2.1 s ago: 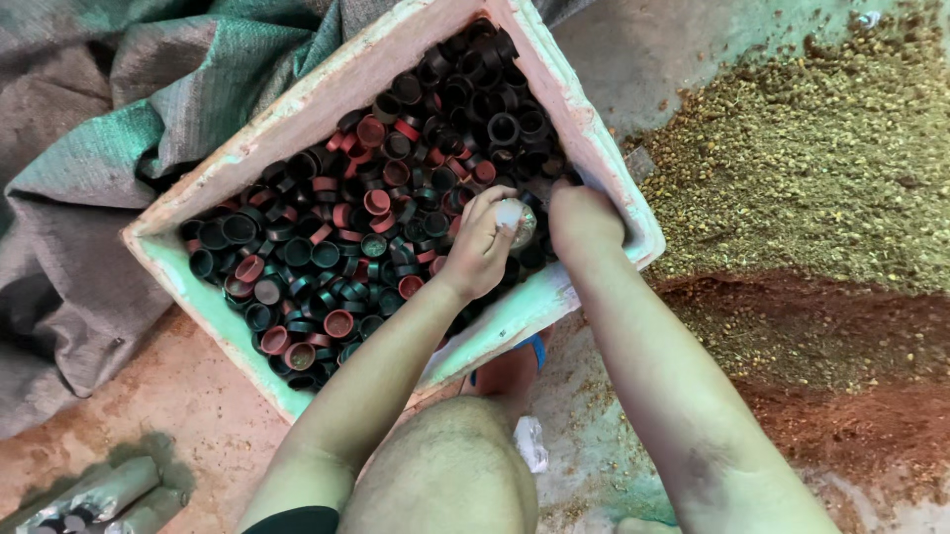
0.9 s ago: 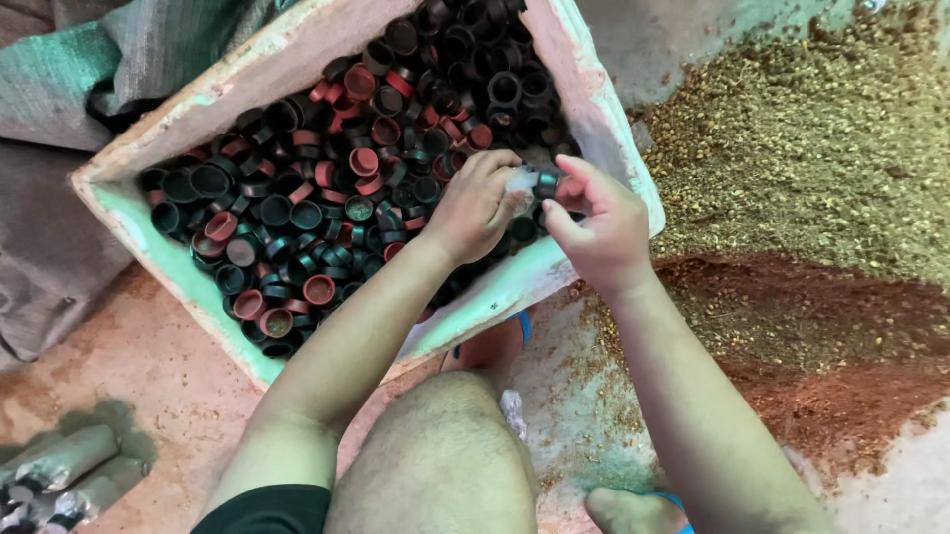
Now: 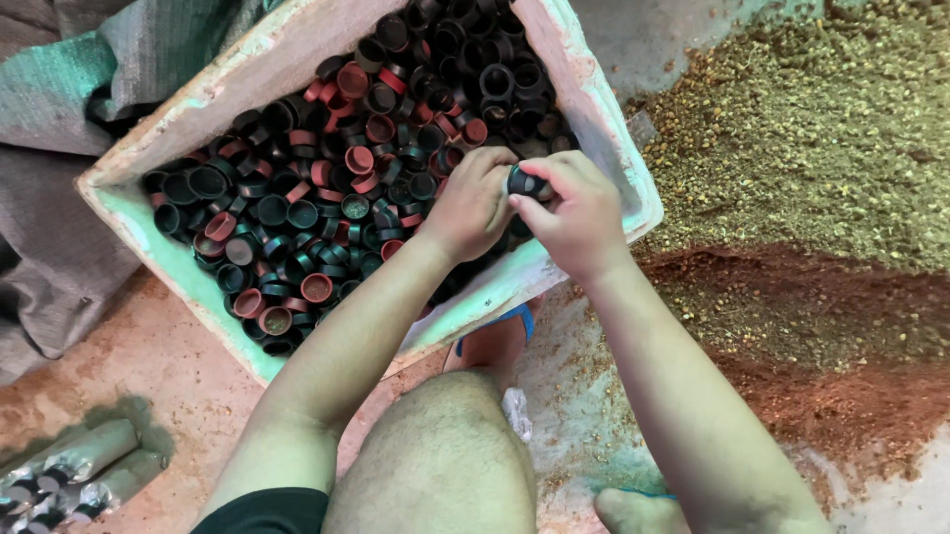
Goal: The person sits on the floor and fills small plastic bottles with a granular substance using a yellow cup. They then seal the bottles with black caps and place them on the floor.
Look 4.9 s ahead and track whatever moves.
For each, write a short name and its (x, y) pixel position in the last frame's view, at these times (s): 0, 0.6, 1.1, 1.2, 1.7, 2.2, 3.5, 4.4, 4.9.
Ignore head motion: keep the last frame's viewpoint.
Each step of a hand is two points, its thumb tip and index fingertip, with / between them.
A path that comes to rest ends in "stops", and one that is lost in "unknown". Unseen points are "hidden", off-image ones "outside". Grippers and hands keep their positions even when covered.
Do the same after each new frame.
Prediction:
filled clear plastic bag: (517, 190) (517, 189) (516, 186) (513, 186) (505, 190) (507, 201) (509, 208) (512, 191) (511, 187)
black plastic neck ring: (524, 181) (514, 184) (518, 188) (519, 189) hidden hidden (510, 215) (514, 203) (510, 198)
left hand: (519, 190)/(516, 180) (506, 190)/(515, 166) (517, 209)/(524, 155) (516, 199)/(520, 158) (509, 213)/(511, 178) (513, 217)/(523, 186) (508, 221)/(523, 184) (518, 218)/(522, 182) (511, 216)/(515, 173)
right hand: (518, 193)/(524, 164) (506, 194)/(512, 162) (501, 193)/(514, 172) (502, 188)/(514, 174) (506, 197)/(515, 208) (510, 207)/(527, 215) (520, 210)/(524, 207) (519, 164)/(520, 175) (512, 167)/(529, 152)

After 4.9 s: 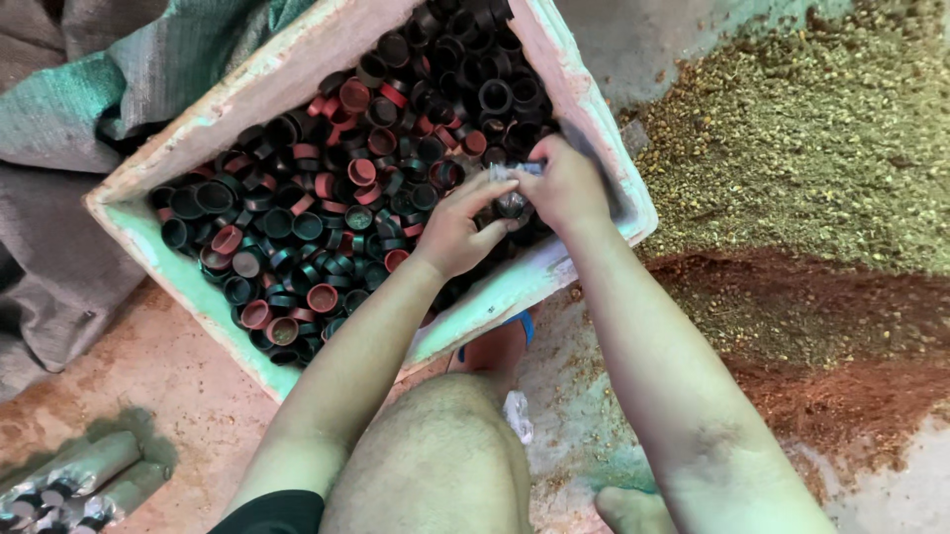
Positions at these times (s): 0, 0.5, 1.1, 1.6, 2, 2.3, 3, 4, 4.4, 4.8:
black plastic neck ring: (511, 206) (506, 203) (502, 197) (499, 192) (498, 190) (497, 191) (505, 191) hidden hidden hidden
black plastic cap: hidden hidden hidden hidden hidden hidden (531, 164) (506, 189) stops
left hand: (512, 224)/(515, 183) (514, 222)/(512, 182) (510, 215)/(509, 181) (503, 209)/(502, 176) (504, 211)/(500, 174) (505, 207)/(501, 173) (514, 211)/(509, 174) (515, 211)/(504, 173) (513, 216)/(505, 173) (510, 215)/(487, 151)
right hand: (511, 176)/(527, 161) (521, 220)/(513, 200) (546, 239)/(539, 239) (521, 246)/(535, 231) (495, 234)/(519, 227) (516, 238)/(522, 236) (517, 181)/(536, 140) (504, 208)/(503, 173) (511, 211)/(506, 179) (504, 207)/(520, 166)

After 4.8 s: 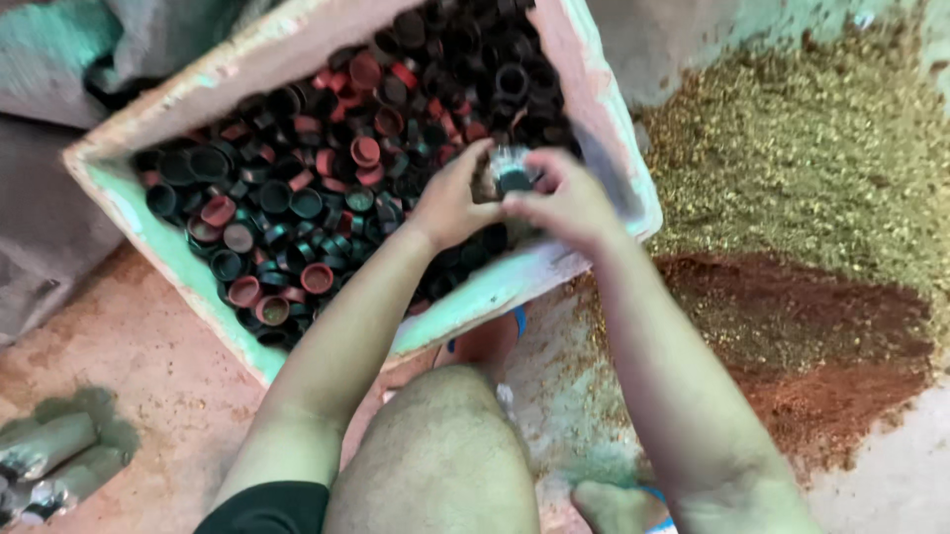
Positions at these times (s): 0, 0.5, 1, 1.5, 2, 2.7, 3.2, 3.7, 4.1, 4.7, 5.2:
filled clear plastic bag: (505, 175) (533, 180) (725, 323) outside outside outside outside outside outside outside outside
black plastic cap: (514, 181) (534, 192) (741, 344) outside outside outside outside outside outside outside outside
left hand: (514, 209)/(494, 143) (532, 217)/(524, 151) (731, 287)/(742, 250) outside outside outside/(773, 515) (794, 532)/(766, 495) outside outside outside outside/(683, 533)
right hand: (508, 200)/(526, 161) (534, 185)/(538, 160) (722, 339)/(727, 271) outside outside outside outside/(784, 532) outside/(769, 519) outside outside outside/(665, 532)

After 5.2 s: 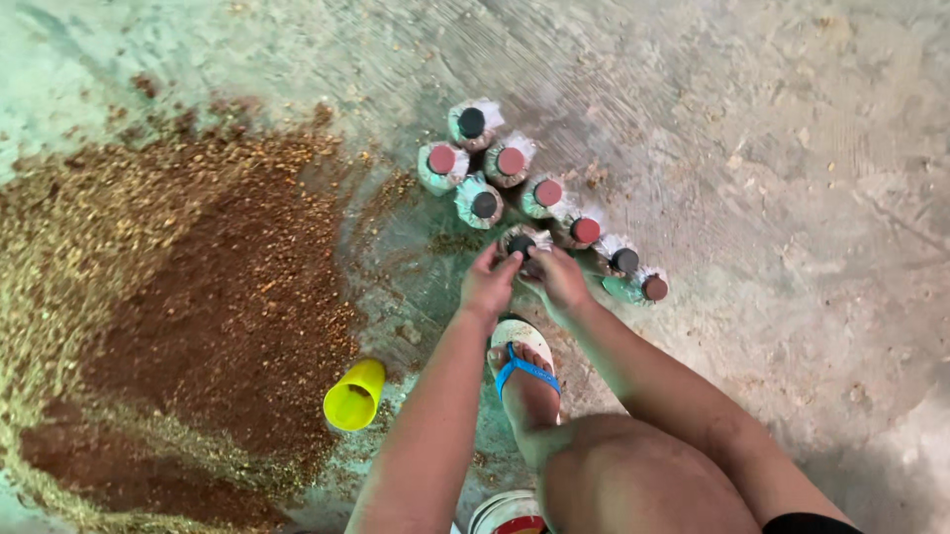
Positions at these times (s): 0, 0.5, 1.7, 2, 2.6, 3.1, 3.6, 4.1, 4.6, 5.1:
left hand: (527, 251)/(511, 243) (518, 237)/(494, 238) (254, 384)/(253, 367) (178, 521)/(165, 507) outside outside outside outside (377, 519)/(381, 528) (425, 525)/(412, 499)
right hand: (527, 247)/(528, 246) (523, 237)/(524, 234) (399, 322)/(400, 313) (293, 482)/(300, 475) outside outside outside outside (444, 492)/(446, 481) (438, 500)/(442, 495)

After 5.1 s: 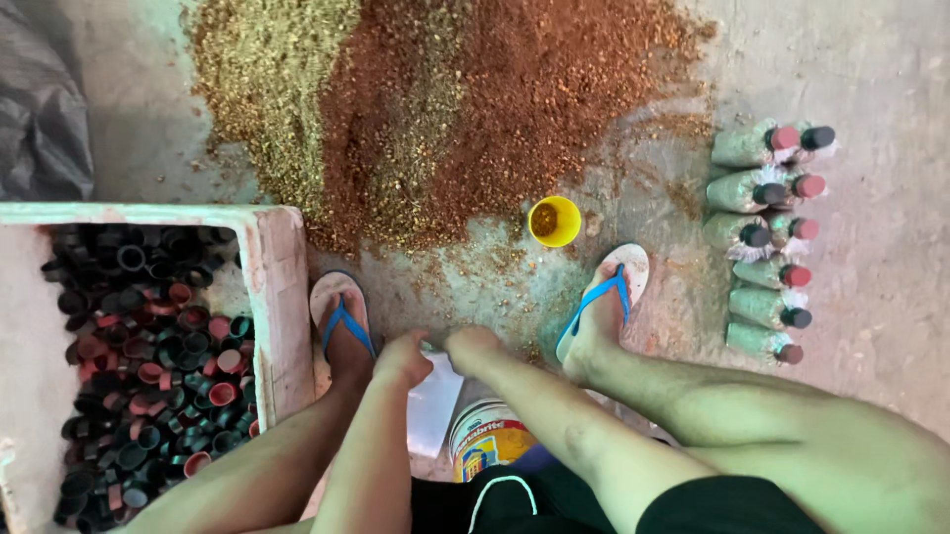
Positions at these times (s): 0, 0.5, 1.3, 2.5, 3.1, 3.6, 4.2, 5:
empty clear plastic bag: (432, 398) (440, 378) (430, 242) (461, 418) (432, 364) (418, 334) (331, 223) (378, 211)
left hand: (429, 362)/(426, 337) (437, 342)/(427, 324) (437, 288)/(435, 283) (399, 310)/(450, 270) (398, 280)/(411, 301) (404, 281)/(384, 228) (342, 239)/(343, 218) (372, 220)/(360, 179)
right hand: (455, 353)/(456, 355) (453, 334)/(455, 333) (451, 205)/(450, 207) (431, 265)/(511, 250) (464, 257)/(476, 246) (408, 251)/(437, 243) (399, 175)/(443, 174) (433, 175)/(467, 180)

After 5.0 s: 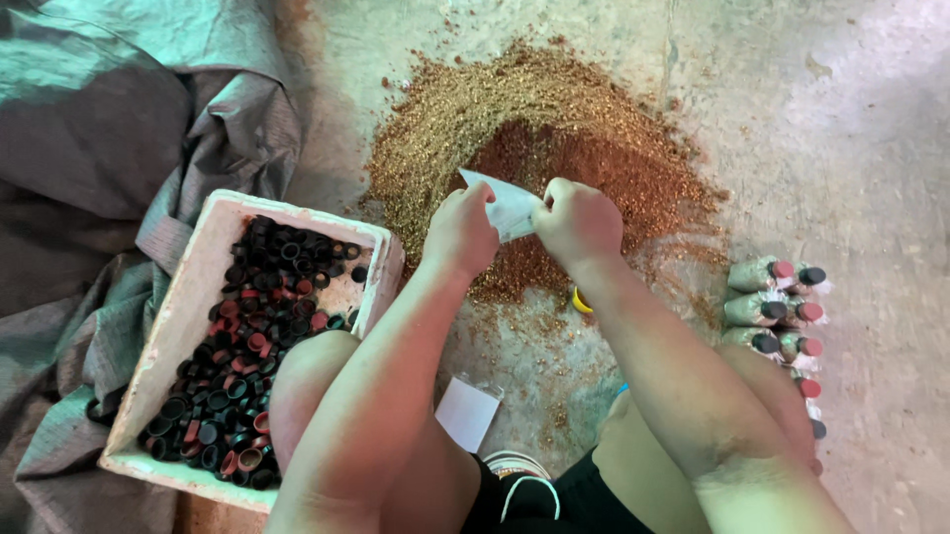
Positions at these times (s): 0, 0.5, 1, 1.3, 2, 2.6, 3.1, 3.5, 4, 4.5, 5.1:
empty clear plastic bag: (505, 205) (513, 236) (497, 248) (514, 257) (505, 291) (490, 302) (490, 292) (478, 275) (476, 274) (465, 267) (496, 268)
yellow cup: (580, 301) (580, 301) (580, 301) (580, 301) (580, 301) (580, 301) (591, 291) (536, 303) (500, 341) (508, 260) (538, 252)
left hand: (487, 227)/(487, 202) (494, 223)/(481, 225) (468, 222)/(464, 221) (498, 256)/(502, 260) (490, 283)/(494, 279) (481, 301)/(478, 300) (472, 299)/(473, 291) (466, 292)/(465, 292) (466, 290)/(466, 288) (455, 276)/(459, 279) (481, 284)/(484, 279)
right hand: (535, 201)/(552, 213) (510, 231)/(528, 226) (516, 277)/(514, 263) (518, 275)/(530, 267) (529, 277)/(535, 237) (554, 329)/(578, 338) (559, 303)/(610, 283) (519, 333)/(550, 310) (491, 371)/(520, 361) (496, 271)/(524, 265) (544, 280)/(554, 242)

